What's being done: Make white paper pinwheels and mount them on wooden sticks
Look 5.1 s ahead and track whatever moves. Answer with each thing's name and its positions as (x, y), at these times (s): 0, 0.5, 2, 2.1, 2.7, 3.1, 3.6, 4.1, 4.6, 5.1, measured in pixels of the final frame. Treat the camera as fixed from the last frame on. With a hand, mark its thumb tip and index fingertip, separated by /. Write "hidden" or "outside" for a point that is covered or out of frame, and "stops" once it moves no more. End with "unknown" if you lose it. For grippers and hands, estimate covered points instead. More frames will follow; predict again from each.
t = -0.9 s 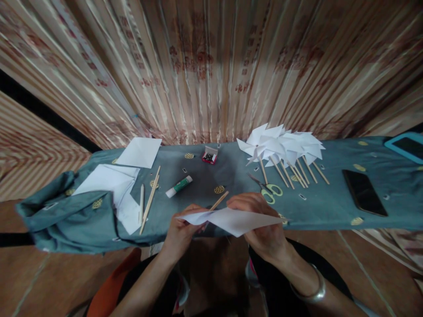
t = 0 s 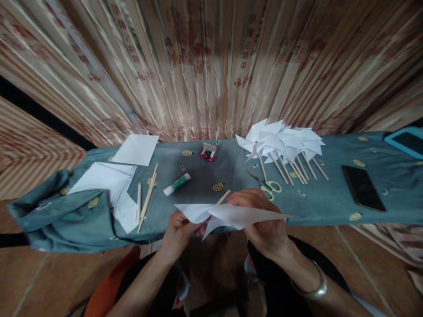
white paper pinwheel: (220, 215) (221, 215) (221, 216) (221, 216) (220, 212) (220, 217) (221, 215) (221, 215) (222, 214) (229, 198)
wooden stick: (223, 198) (225, 199) (227, 202) (227, 202) (228, 201) (227, 202) (229, 202) (229, 203) (230, 202) (235, 202)
left hand: (207, 218)/(204, 229) (206, 220)/(201, 231) (210, 222)/(200, 231) (210, 221)/(201, 231) (208, 221)/(207, 218) (207, 222)/(206, 220) (208, 221)/(207, 219) (207, 222)/(206, 219) (207, 222)/(207, 219) (215, 228)/(216, 225)
right hand: (238, 208)/(228, 206) (239, 208)/(229, 207) (239, 209)/(230, 209) (239, 209)/(230, 209) (240, 210)/(231, 208) (239, 210)/(231, 210) (239, 210)/(232, 211) (239, 210)/(233, 212) (241, 210)/(233, 210) (238, 199)/(232, 195)

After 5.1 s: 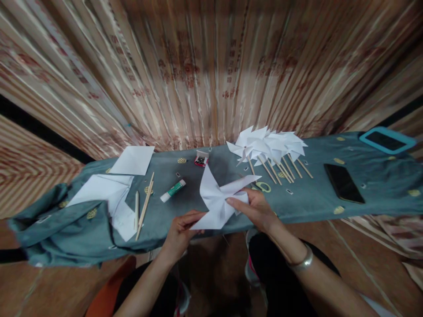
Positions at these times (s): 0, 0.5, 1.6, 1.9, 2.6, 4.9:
white paper pinwheel: (220, 199) (220, 213) (229, 223) (228, 223) (221, 196) (214, 219)
wooden stick: (224, 202) (229, 200) (230, 207) (230, 208) (208, 241) (216, 273)
left hand: (208, 228)/(210, 225) (216, 227)/(212, 235) (220, 225)/(219, 225) (219, 226)/(218, 226) (219, 227)/(217, 229) (223, 251)/(217, 241)
right hand: (227, 199)/(223, 196) (238, 214)/(230, 215) (240, 220)/(234, 217) (238, 222)/(234, 218) (225, 200)/(225, 198) unknown

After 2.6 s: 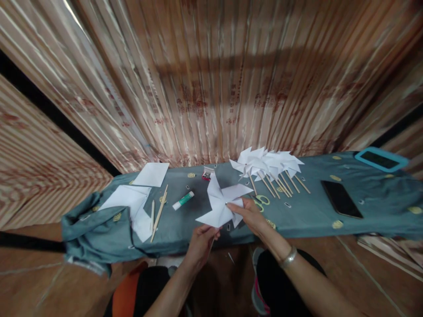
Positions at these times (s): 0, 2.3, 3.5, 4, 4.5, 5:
white paper pinwheel: (223, 203) (219, 226) stops
wooden stick: (213, 240) (220, 276) (223, 276) (223, 271) (224, 276) (226, 276)
left hand: (221, 228)/(220, 231) (226, 256)/(221, 246) (226, 248)/(224, 248) stops

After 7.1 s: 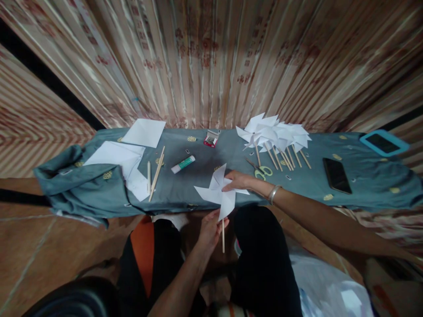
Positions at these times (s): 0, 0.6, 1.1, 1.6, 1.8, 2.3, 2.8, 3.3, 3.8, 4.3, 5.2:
left hand: (226, 212)/(223, 211) (226, 212)/(223, 210) (226, 210)/(224, 210) (226, 210)/(225, 210) (227, 211)/(225, 210) (226, 211)/(225, 211) (226, 213)/(222, 210) (226, 212)/(225, 210) (226, 210)/(225, 217) (226, 210)/(224, 219) (226, 210)/(225, 221)

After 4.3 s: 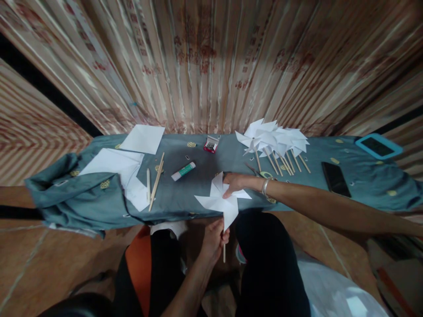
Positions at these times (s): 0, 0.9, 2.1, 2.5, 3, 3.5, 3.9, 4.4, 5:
white paper pinwheel: (222, 198) (221, 197) (221, 196) (222, 195) (223, 174) (212, 144) (214, 144) (219, 142) (226, 152)
wooden stick: (224, 244) (226, 240) (229, 240) (227, 242) (225, 222) (217, 182) (217, 182) (220, 179) (222, 185)
left hand: (229, 218)/(227, 227) (229, 218)/(228, 229) (231, 217)/(234, 218) (231, 221)/(232, 221) (231, 202)/(230, 206) (223, 167)/(221, 168) (220, 165)/(223, 168) (223, 170)/(220, 168) (227, 179)/(223, 178)
right hand: (226, 198)/(224, 194) (224, 199)/(223, 195) (224, 198)/(225, 195) (223, 197)/(226, 195) (236, 160)/(233, 157) (229, 170)/(225, 176) (215, 180)/(215, 186) (220, 175)/(218, 181) (257, 150)/(255, 143)

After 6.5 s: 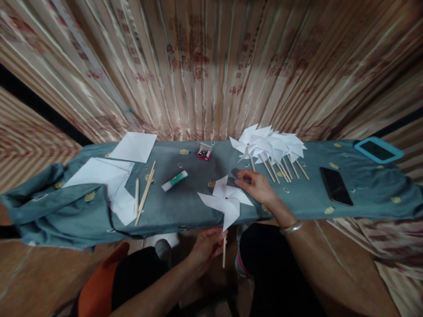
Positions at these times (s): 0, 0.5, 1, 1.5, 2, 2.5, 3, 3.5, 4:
right hand: (235, 182)/(236, 179) (226, 201)/(236, 195) (227, 203)/(232, 193) stops

